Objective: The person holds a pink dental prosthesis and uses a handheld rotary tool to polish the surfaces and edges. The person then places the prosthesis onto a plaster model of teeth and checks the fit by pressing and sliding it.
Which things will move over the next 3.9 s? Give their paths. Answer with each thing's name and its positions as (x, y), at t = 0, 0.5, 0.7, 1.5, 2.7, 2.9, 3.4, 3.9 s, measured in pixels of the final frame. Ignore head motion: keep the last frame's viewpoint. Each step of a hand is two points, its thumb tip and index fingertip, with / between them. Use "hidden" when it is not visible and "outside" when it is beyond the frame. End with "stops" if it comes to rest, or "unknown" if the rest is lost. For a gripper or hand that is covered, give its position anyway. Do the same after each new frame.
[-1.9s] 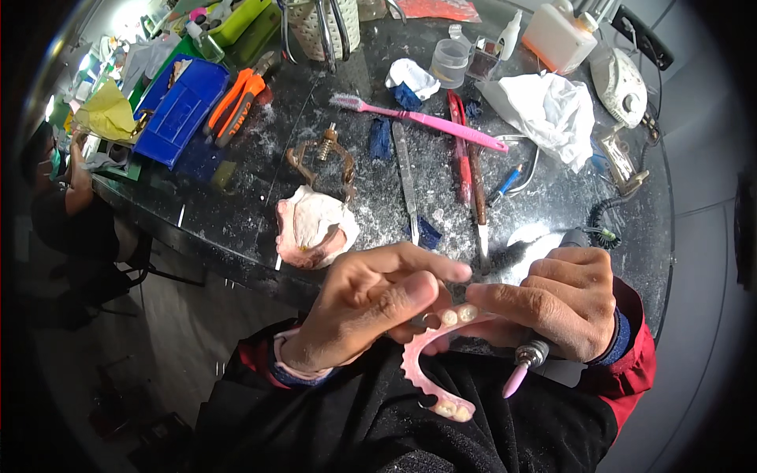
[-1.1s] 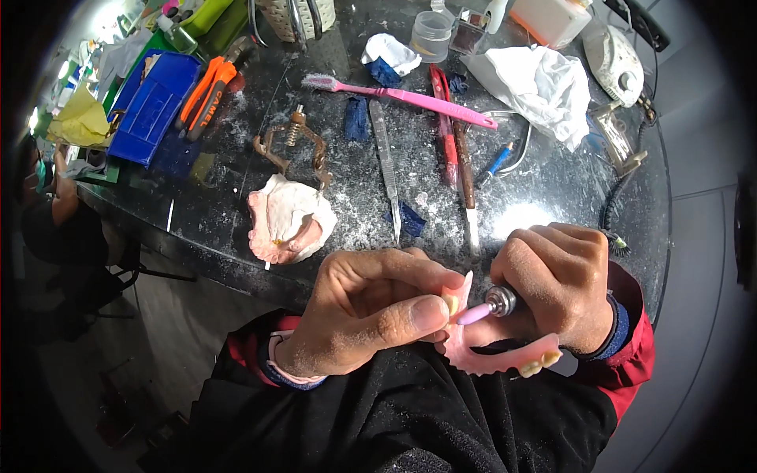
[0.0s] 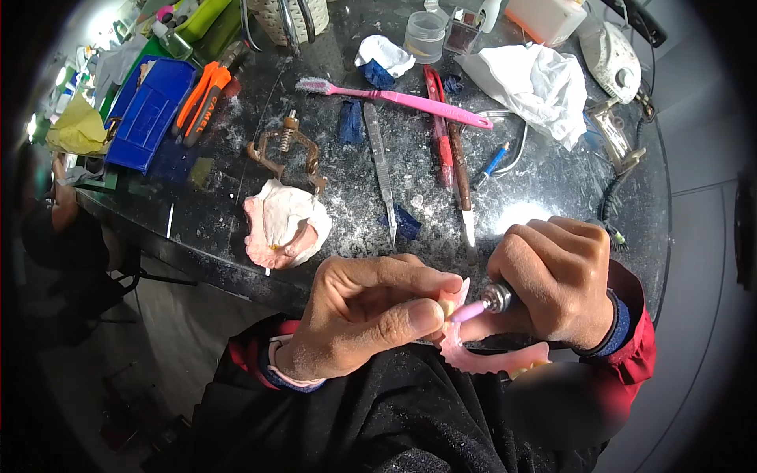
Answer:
pink partial denture: (473, 359) (465, 354) (467, 354) (458, 353) (460, 368) (461, 367) (460, 370) (464, 360)
rotary tool with pink bit: (497, 297) (487, 296) (491, 293) (488, 299) (485, 331) (487, 316) (494, 330) (514, 337)
left hand: (425, 320)/(450, 283) (425, 309)/(452, 272) (426, 308)/(453, 271) (422, 310)/(450, 274) (428, 321)/(456, 283) (430, 324)/(458, 282) (435, 322)/(463, 287) (449, 317)/(480, 280)
right hand: (449, 323)/(519, 279) (448, 310)/(514, 279) (452, 312)/(513, 274) (454, 312)/(509, 273) (462, 312)/(507, 289) (463, 312)/(506, 287) (461, 323)/(513, 291) (497, 316)/(512, 295)

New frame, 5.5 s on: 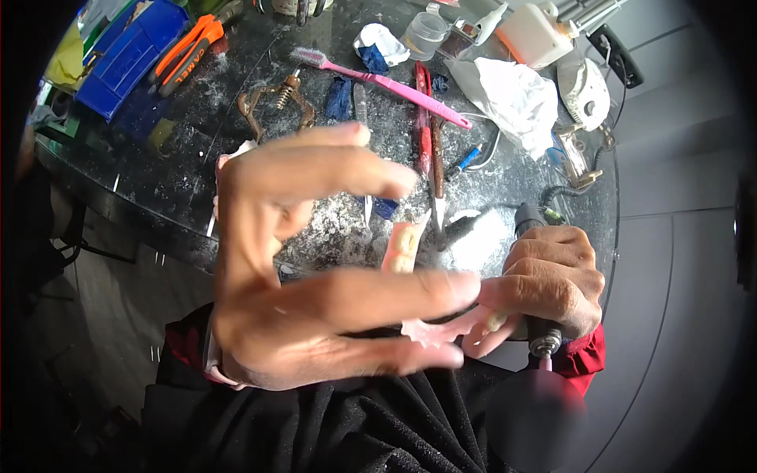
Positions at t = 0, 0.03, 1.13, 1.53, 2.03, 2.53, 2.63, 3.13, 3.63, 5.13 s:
pink partial denture: (428, 332) (425, 346) (404, 388) (397, 360) (400, 351) (398, 351) (403, 351) (398, 352) (400, 356) (404, 354)
rotary tool with pink bit: (544, 336) (545, 344) (536, 368) (498, 350) (458, 308) (454, 314) (458, 303) (455, 303) (454, 314) (453, 305)
left hand: (422, 365)/(434, 262) (418, 361)/(434, 294) (332, 452)/(459, 270) (391, 440)/(455, 277) (413, 383)/(447, 235) (415, 383)/(444, 256) (419, 376)/(446, 256) (421, 366)/(400, 351) (417, 369)/(410, 354) (437, 374)/(447, 322)
right hand: (453, 349)/(476, 288) (456, 357)/(478, 296) (450, 379)/(467, 342) (425, 355)/(470, 289) (405, 334)/(468, 277) (409, 330)/(473, 283) (408, 324)/(473, 280) (413, 316)/(473, 290) stops

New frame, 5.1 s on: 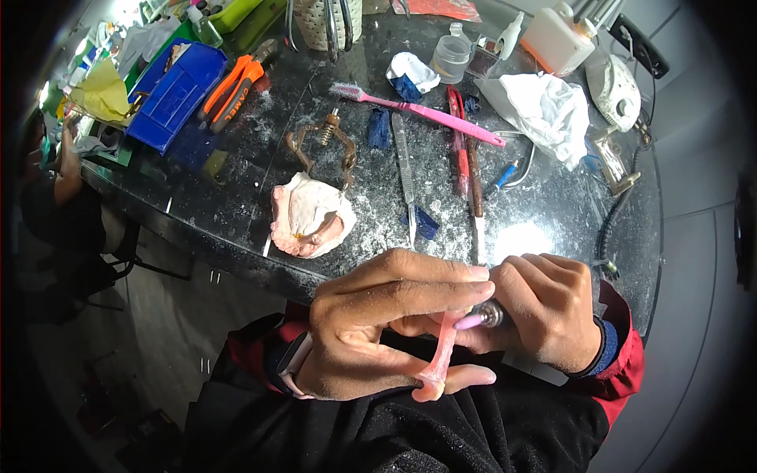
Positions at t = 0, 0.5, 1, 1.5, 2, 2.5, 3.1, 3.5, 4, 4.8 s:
pink partial denture: (441, 357) (441, 357) (442, 357) (443, 354) (433, 353) (413, 351) (408, 311) (476, 309) (471, 316) (479, 322)
rotary tool with pink bit: (490, 313) (493, 311) (490, 312) (487, 316) (502, 332) (529, 381) (520, 403) (579, 272) (542, 410) (511, 334)
left hand: (472, 377)/(479, 327) (469, 387)/(475, 293) (473, 367)/(484, 319) (467, 362)/(476, 291) (460, 388)/(465, 243) (437, 402)/(425, 221) (417, 345)/(428, 353) (461, 378)/(451, 310) (462, 379)/(469, 324) (467, 375)/(468, 313)
right hand: (451, 326)/(505, 298) (450, 329)/(503, 298) (451, 323)/(505, 296) (452, 327)/(502, 297) (454, 343)/(502, 301) (469, 337)/(478, 317) (464, 352)/(473, 329) (484, 344)/(512, 323) (485, 358)/(496, 336) (496, 413)/(492, 307)

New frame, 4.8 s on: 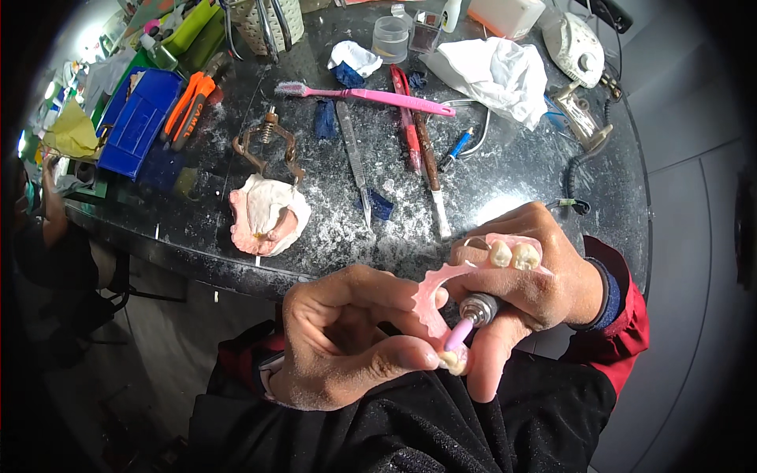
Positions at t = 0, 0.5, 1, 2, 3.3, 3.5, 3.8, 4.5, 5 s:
pink partial denture: (426, 298) (428, 292) (427, 297) (431, 304) (411, 292) (444, 325) (447, 362) (393, 394) (435, 394)
rotary tool with pink bit: (478, 309) (474, 302) (477, 304) (485, 310) (477, 323) (561, 191) (490, 325) (490, 340) (494, 353)
left hand: (422, 358)/(411, 290) (420, 359)/(414, 290) (419, 357)/(418, 291) (421, 357)/(431, 291) (411, 346)/(399, 276) (404, 363)/(398, 296) (403, 366)/(398, 317) (389, 385)/(394, 340) (405, 389)/(416, 343)
right hand: (477, 397)/(451, 281) (477, 390)/(455, 281) (469, 391)/(460, 280) (446, 383)/(482, 281) (488, 283)/(499, 263) (459, 303)/(504, 271) (479, 321)/(502, 279) (463, 328)/(496, 304) (453, 379)/(494, 311)

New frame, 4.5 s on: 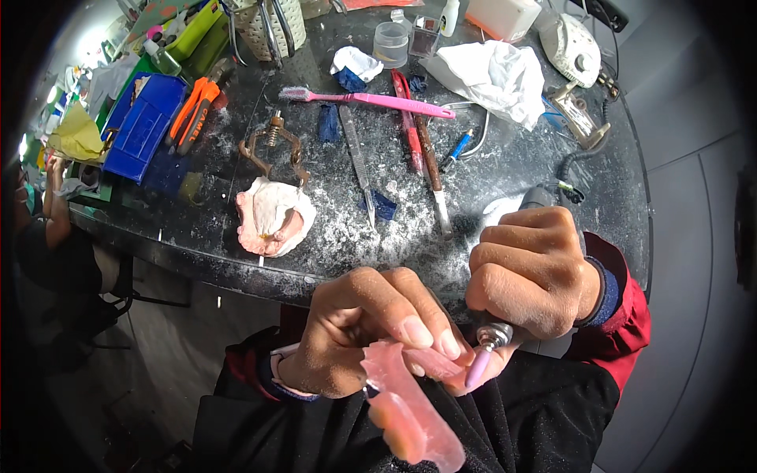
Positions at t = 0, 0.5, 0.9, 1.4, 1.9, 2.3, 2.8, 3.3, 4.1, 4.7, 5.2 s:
pink partial denture: (402, 384) (442, 385) (470, 363) (406, 240) (405, 247) (407, 239) (412, 247) (413, 254) (418, 272) (415, 283) (418, 298)
rotary tool with pink bit: (494, 333) (498, 346) (493, 341) (540, 268) (482, 305) (476, 281) (472, 278) (477, 270) (456, 259) (462, 270) (467, 281)
left hand: (398, 376)/(403, 331) (413, 381)/(423, 335) (422, 383)/(448, 319) (393, 295)/(400, 219) (388, 260)/(376, 229) (390, 252)/(383, 225) (408, 253)/(397, 226) (410, 273)/(397, 254) (404, 252)/(384, 273) (411, 286)/(375, 279) (414, 285)/(381, 285)
right hand: (468, 322)/(499, 298) (459, 372)/(497, 305) (454, 366)/(492, 292) (457, 273)/(504, 194) (439, 242)/(453, 234) (432, 228)/(450, 224) (428, 242)/(447, 219) (425, 252)/(451, 218) (435, 316)/(477, 227) (430, 318)/(479, 236) (430, 327)/(480, 242)

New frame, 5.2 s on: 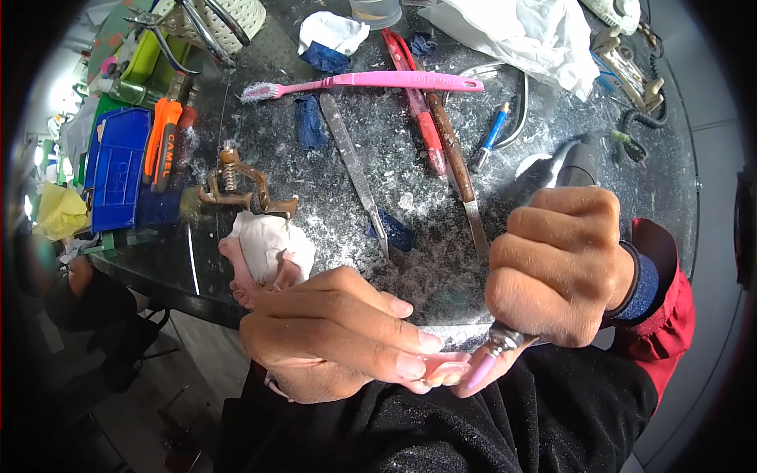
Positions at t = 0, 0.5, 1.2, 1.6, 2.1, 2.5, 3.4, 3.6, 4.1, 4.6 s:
pink partial denture: (445, 367) (443, 355) (427, 329) (420, 315) (420, 308) (435, 334) (440, 354) stops
rotary tool with pink bit: (506, 336) (504, 320) (507, 302) (499, 287) (498, 286) (493, 301) (500, 318) (504, 324) (505, 325) (503, 319)
left hand: (441, 344)/(398, 358) (438, 343)/(393, 356) (408, 337)/(384, 335) (391, 331)/(382, 312) (386, 325)/(373, 302) (411, 335)/(399, 324) (424, 346)/(395, 347) (425, 342)/(391, 345) (426, 348)/(392, 352) (422, 337)/(387, 349)
right hand: (459, 387)/(526, 284) (454, 373)/(534, 275) (457, 372)/(542, 271) (459, 353)/(529, 257) (449, 348)/(528, 257) (463, 361)/(520, 260) (462, 379)/(532, 273) (463, 378)/(532, 279) (464, 378)/(529, 277) (460, 377)/(537, 274)

